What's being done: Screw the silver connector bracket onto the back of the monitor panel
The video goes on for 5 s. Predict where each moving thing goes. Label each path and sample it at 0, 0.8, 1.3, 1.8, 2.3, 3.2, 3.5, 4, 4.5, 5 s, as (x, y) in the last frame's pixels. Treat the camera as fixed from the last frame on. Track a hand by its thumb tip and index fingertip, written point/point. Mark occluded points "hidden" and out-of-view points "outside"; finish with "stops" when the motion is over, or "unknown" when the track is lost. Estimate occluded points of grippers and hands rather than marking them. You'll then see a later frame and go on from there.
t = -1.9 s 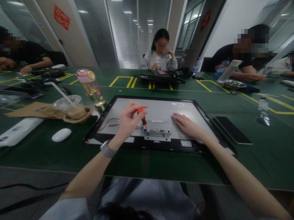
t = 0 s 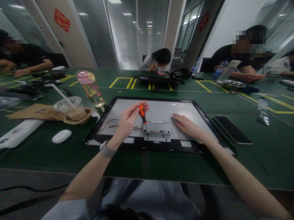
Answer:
orange and black screwdriver: (144, 119) (144, 121) (146, 120) (145, 121) (145, 121) (152, 121) (147, 121) (148, 121) (148, 121) (150, 116)
left hand: (140, 108)/(146, 103) (145, 112)/(147, 111) (147, 114)/(150, 107) (148, 115)/(150, 110) (148, 114)/(148, 108) (155, 111)/(161, 113) (152, 112)/(152, 110) (149, 113)/(152, 108) (152, 117)/(157, 111) (148, 112)/(145, 99)

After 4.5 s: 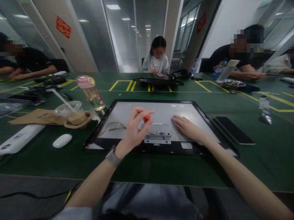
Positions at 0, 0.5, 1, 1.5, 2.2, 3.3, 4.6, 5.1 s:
orange and black screwdriver: (147, 124) (149, 118) (157, 124) (158, 125) (163, 124) (162, 125) (159, 124) (159, 124)
left hand: (151, 119)/(155, 113) (147, 114)/(144, 102) (156, 121)/(153, 112) (159, 123)/(157, 113) (166, 118)/(168, 114) (162, 119)/(166, 116) (156, 115)/(162, 111) (158, 116)/(161, 113)

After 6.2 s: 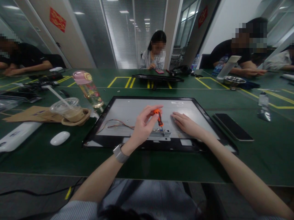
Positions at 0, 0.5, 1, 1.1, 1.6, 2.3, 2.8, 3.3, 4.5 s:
left hand: (159, 116)/(165, 108) (157, 113)/(165, 107) (156, 111)/(165, 111) (159, 113)/(165, 113) (159, 115)/(165, 114) (160, 116)/(165, 111) (163, 118)/(165, 115) (163, 119)/(163, 114) (163, 119)/(165, 113)

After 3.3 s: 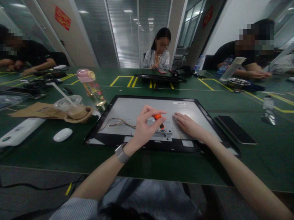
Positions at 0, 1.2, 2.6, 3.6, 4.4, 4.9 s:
left hand: (165, 119)/(166, 114) (166, 119)/(168, 113) (160, 116)/(167, 107) (165, 118)/(165, 114) (161, 119)/(168, 109) (164, 122)/(169, 110)

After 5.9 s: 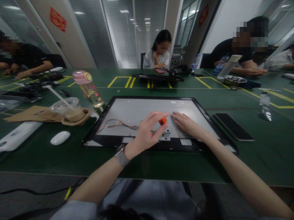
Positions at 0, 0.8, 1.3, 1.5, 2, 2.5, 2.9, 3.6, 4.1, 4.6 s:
orange and black screwdriver: (163, 125) (161, 123) (161, 123) (160, 123) (160, 122) (158, 122) (160, 123) (159, 121) stops
left hand: (167, 125)/(170, 116) (162, 119)/(165, 112) (165, 121)/(165, 111) (162, 121)/(165, 110) (160, 120)/(163, 108) (161, 119)/(162, 110) (162, 119)/(164, 112) (159, 118)/(162, 108) (158, 119)/(163, 109) (158, 117)/(159, 107)

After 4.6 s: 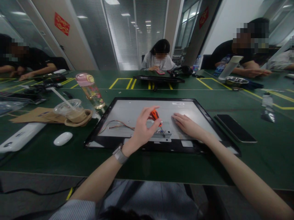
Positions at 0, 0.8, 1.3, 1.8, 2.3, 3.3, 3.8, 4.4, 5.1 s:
left hand: (158, 119)/(159, 109) (151, 117)/(153, 109) (154, 121)/(153, 112) (153, 123)/(157, 110) (155, 121)/(155, 111) (154, 120)/(157, 112) (157, 123)/(159, 118) (156, 122)/(153, 116) (153, 119)/(153, 113)

